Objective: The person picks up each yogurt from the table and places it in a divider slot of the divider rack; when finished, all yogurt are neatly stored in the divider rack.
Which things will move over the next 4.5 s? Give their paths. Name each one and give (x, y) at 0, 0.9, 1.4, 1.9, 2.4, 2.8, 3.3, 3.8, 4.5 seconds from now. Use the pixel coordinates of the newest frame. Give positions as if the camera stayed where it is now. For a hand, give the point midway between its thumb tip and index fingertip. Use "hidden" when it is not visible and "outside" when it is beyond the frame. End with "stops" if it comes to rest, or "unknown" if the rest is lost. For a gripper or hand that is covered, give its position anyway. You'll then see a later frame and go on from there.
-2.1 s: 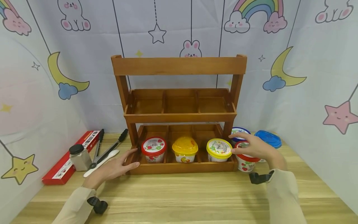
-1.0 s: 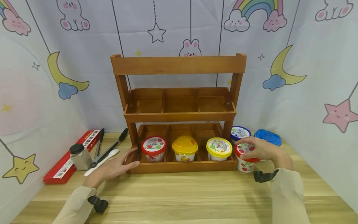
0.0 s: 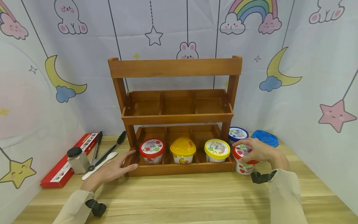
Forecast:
red-lidded strawberry yogurt cup: (244, 159) (246, 159) (246, 156) (246, 154) (245, 152) (244, 150) (234, 146) (222, 136) (201, 121)
right hand: (231, 153) (231, 152) (231, 149) (231, 146) (231, 145) (230, 143) (222, 139) (210, 131) (189, 117)

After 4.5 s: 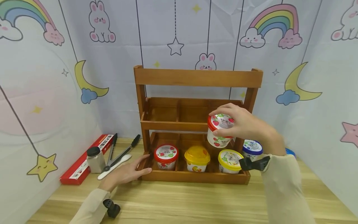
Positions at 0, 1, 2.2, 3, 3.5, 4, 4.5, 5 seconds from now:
red-lidded strawberry yogurt cup: (220, 129) (186, 118) (164, 107) stops
right hand: (208, 125) (174, 116) (154, 108) (152, 111) (152, 110) (152, 110) (156, 114) (162, 118)

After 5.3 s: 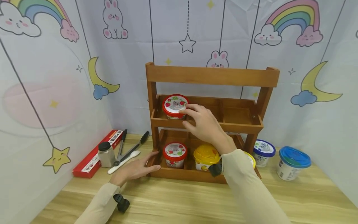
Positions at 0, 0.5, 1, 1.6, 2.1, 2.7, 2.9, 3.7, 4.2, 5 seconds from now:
right hand: (179, 118) (191, 125) (200, 129) (216, 131) (229, 133) (250, 133) (259, 135) (274, 145) (276, 151) (280, 154)

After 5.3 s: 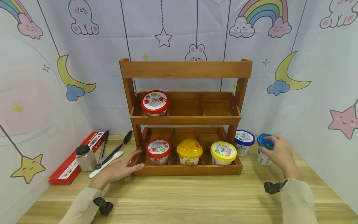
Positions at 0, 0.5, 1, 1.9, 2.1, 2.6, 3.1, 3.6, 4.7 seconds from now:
yogurt cup with blue domed lid: (267, 149) (268, 149) (268, 149) (266, 136) (266, 132) (265, 123) (255, 115) (240, 110) (205, 98)
right hand: (257, 143) (257, 143) (259, 145) (260, 137) (261, 133) (257, 125) (244, 118) (232, 112) (198, 101)

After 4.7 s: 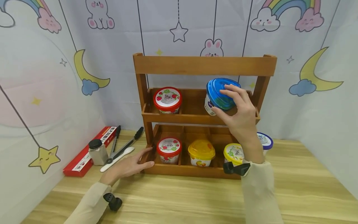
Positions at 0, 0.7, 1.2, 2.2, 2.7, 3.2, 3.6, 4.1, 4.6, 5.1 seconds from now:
yogurt cup with blue domed lid: (222, 96) (210, 101) (210, 101) (206, 100) (203, 100) stops
right hand: (213, 100) (200, 106) (200, 105) (203, 102) (204, 103) (206, 108) (215, 113) (228, 118) (241, 122) (252, 123)

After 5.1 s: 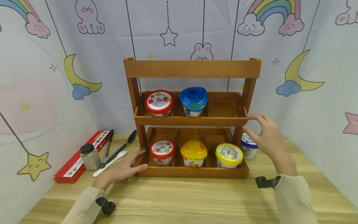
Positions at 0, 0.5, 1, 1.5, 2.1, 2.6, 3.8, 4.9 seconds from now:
navy-rimmed blueberry yogurt cup: (249, 146) (249, 146) (249, 146) (250, 145) (250, 145) (250, 145) (253, 147) (261, 129)
right hand: (241, 123) (248, 127) (247, 136) (245, 143) (244, 147) (245, 148) (248, 145) (257, 133)

